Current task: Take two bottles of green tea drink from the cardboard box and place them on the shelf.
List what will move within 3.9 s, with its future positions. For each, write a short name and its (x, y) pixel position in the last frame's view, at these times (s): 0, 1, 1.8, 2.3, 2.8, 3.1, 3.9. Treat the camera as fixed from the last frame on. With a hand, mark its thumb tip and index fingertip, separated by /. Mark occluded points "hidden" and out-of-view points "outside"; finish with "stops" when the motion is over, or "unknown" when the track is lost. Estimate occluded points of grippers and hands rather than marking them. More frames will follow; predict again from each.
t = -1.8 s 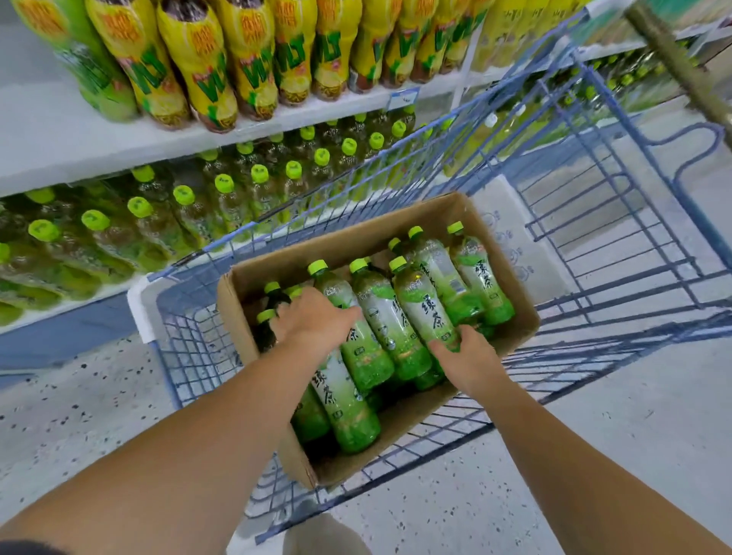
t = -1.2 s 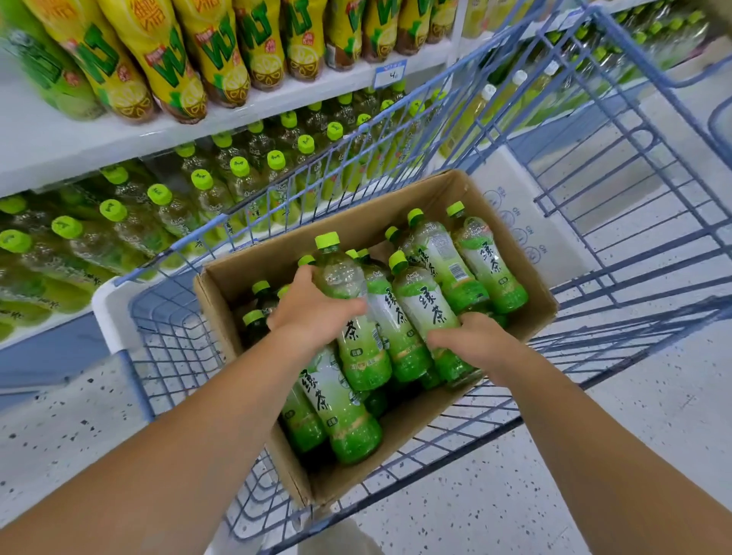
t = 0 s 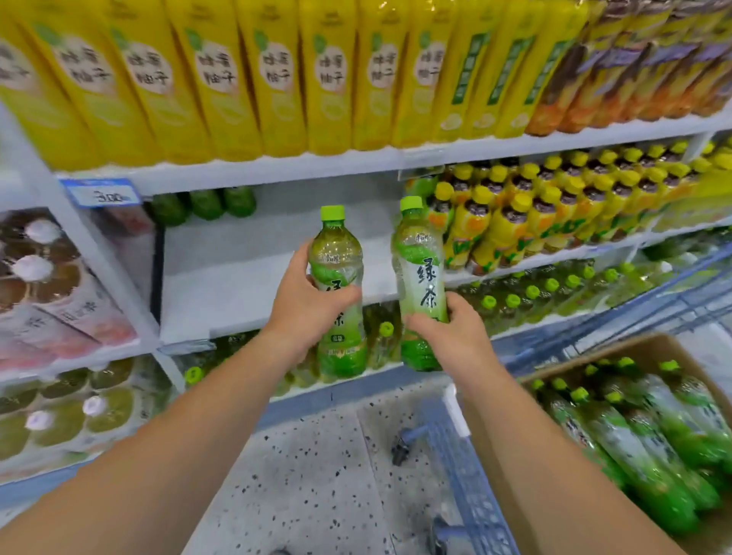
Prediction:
green tea bottle: (337, 295) (284, 232) (273, 186) (272, 171) (270, 170) (271, 170) (277, 191)
green tea bottle: (420, 284) (333, 222) (319, 181) (308, 165) (303, 162) (303, 163) (305, 188)
left hand: (358, 291)/(333, 245) (301, 234)/(281, 208) (288, 211)/(268, 204) (285, 195)/(267, 194) (283, 193)/(267, 191) (283, 195)/(266, 196) (282, 261)/(274, 254)
right hand: (398, 315)/(410, 297) (313, 250)/(327, 228) (309, 213)/(319, 201) (301, 195)/(309, 184) (298, 193)/(306, 186) (301, 193)/(308, 187) (326, 253)/(330, 247)

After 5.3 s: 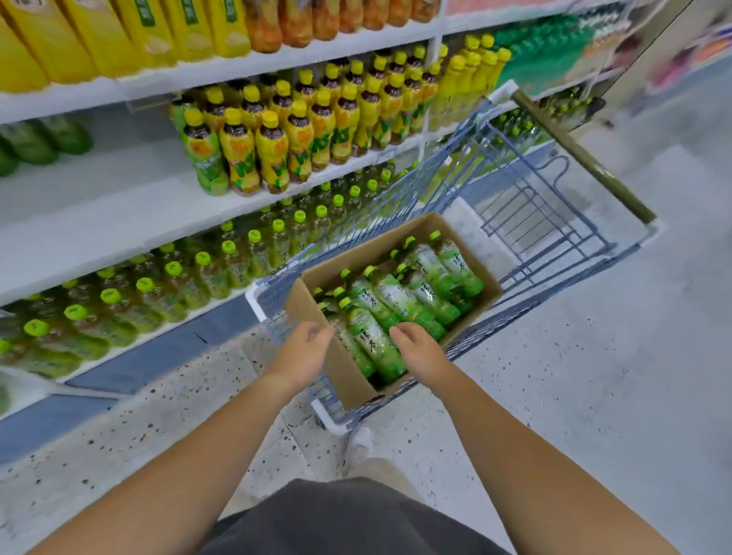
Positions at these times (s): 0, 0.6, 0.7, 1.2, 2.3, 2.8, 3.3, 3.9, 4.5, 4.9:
green tea bottle: (373, 340) (373, 340) (373, 340) (375, 334) (232, 297) (83, 263) (78, 201) (89, 162) (102, 134) (109, 109)
green tea bottle: (403, 301) (403, 301) (403, 301) (397, 302) (284, 279) (120, 244) (113, 188) (113, 167) (107, 143) (110, 123)
left hand: (329, 320)/(321, 322) (385, 329)/(347, 326) (383, 336)/(350, 335) (389, 340)/(380, 344) (244, 298)/(220, 288) (95, 271)/(58, 256) (95, 209)/(52, 194) (117, 181)/(72, 164) (119, 176)/(106, 175) (124, 149)/(114, 156)
right hand: (390, 326)/(396, 323) (418, 301)/(422, 299) (414, 301)/(420, 302) (400, 310)/(410, 302) (284, 296)/(290, 287) (146, 269)/(152, 254) (134, 217)/(145, 195) (137, 193)/(146, 166) (143, 172)/(149, 156) (145, 142)/(153, 132)

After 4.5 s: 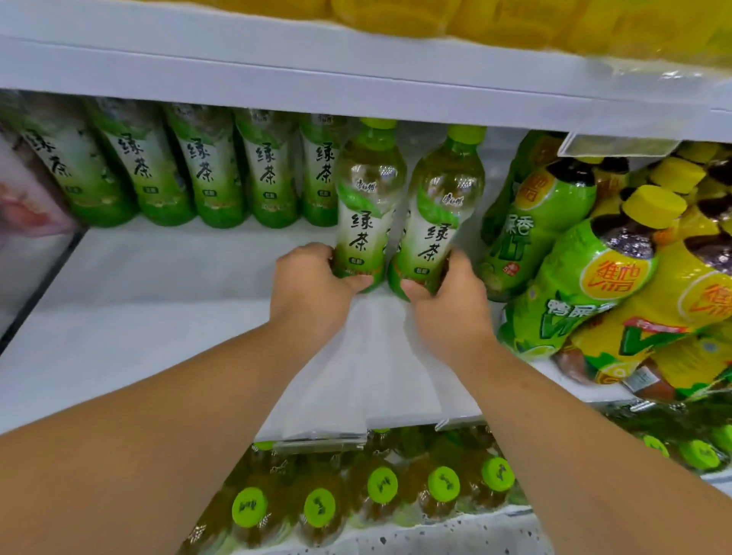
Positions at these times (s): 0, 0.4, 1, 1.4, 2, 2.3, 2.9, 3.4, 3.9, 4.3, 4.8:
green tea bottle: (366, 206) (384, 178) (381, 159) (378, 157) (397, 192) stops
green tea bottle: (437, 215) (433, 182) (436, 164) stops
left hand: (369, 272)/(349, 265) (386, 232)/(367, 239) (389, 209)/(359, 221) (388, 208)/(355, 221) (378, 213)/(355, 211) (358, 241)/(341, 247) (291, 427)/(297, 418) unknown
right hand: (406, 276)/(430, 254) (415, 230)/(436, 218) (413, 216)/(424, 200) (410, 210)/(424, 202) (423, 213)/(428, 219) (430, 251)/(428, 253) (427, 456)/(415, 442) unknown

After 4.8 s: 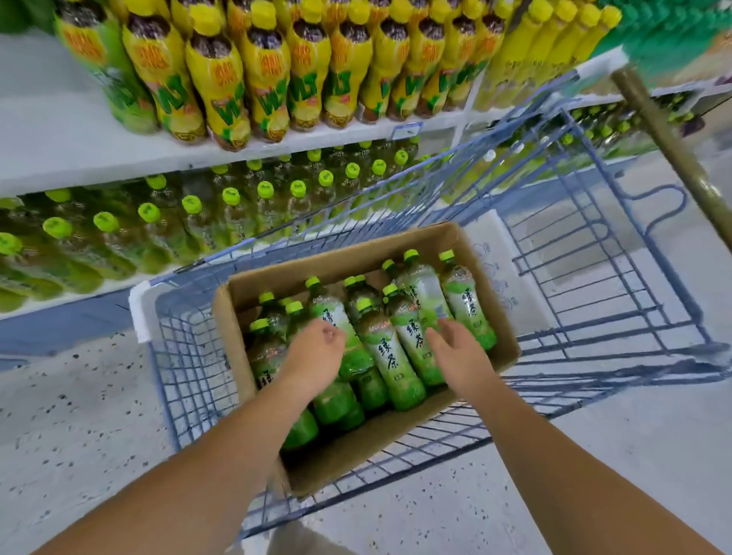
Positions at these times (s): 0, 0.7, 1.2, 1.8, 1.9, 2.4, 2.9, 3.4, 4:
green tea bottle: (340, 328) (343, 332) (354, 329) (354, 324) (339, 327) (159, 319) outside outside outside
green tea bottle: (427, 292) (426, 292) (431, 313) (395, 333) (390, 329) (242, 310) outside outside outside
left hand: (340, 323)/(335, 325) (342, 304)/(329, 308) (366, 311)/(330, 304) (361, 323)/(334, 284) (351, 326)/(327, 284) (191, 311)/(142, 243) outside outside outside
right hand: (427, 327)/(437, 317) (418, 321)/(434, 308) (425, 324)/(429, 323) (384, 346)/(388, 330) (371, 338)/(381, 326) (221, 330)/(245, 307) outside outside outside

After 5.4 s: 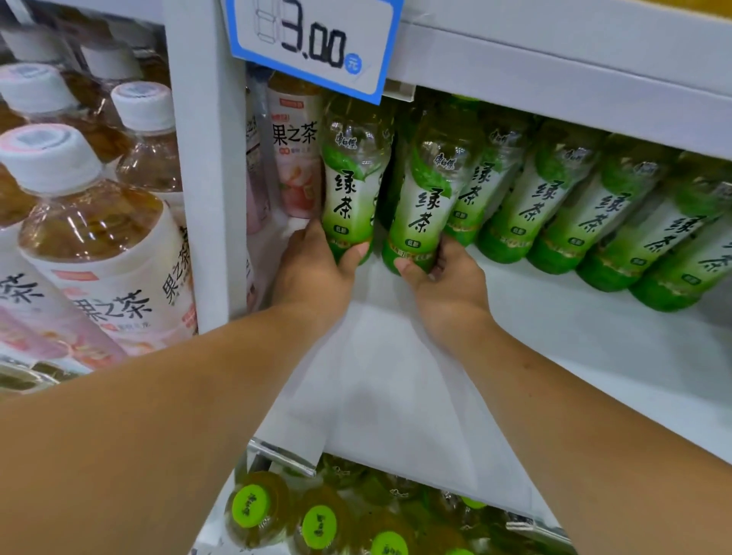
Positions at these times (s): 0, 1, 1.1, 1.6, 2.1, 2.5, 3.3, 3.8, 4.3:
green tea bottle: (352, 177) (356, 173) (355, 177) (354, 201) stops
green tea bottle: (429, 192) (424, 185) (422, 188) (418, 214) stops
left hand: (362, 240)/(328, 222) (352, 239)/(331, 223) (346, 246)/(329, 227) (335, 313)/(339, 307) outside unknown
right hand: (396, 259)/(415, 232) (396, 250)/(415, 233) (402, 248)/(417, 235) (437, 346)/(436, 335) outside unknown

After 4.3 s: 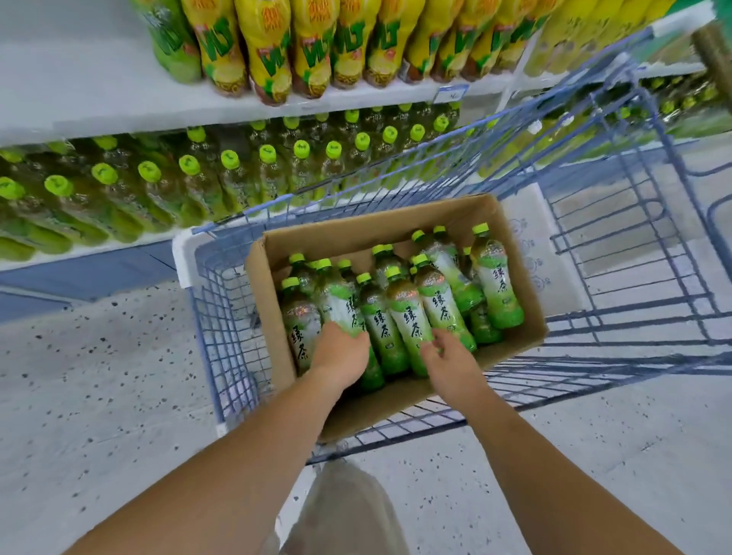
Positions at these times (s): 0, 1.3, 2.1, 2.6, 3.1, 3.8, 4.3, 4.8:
green tea bottle: (341, 315) (353, 322) outside outside outside outside outside outside
green tea bottle: (409, 320) (394, 312) (138, 339) outside outside outside outside outside
left hand: (357, 329)/(333, 324) (374, 339)/(357, 328) outside outside outside outside outside outside
right hand: (422, 340)/(432, 328) (384, 324)/(399, 307) (83, 379)/(137, 306) outside outside outside outside outside

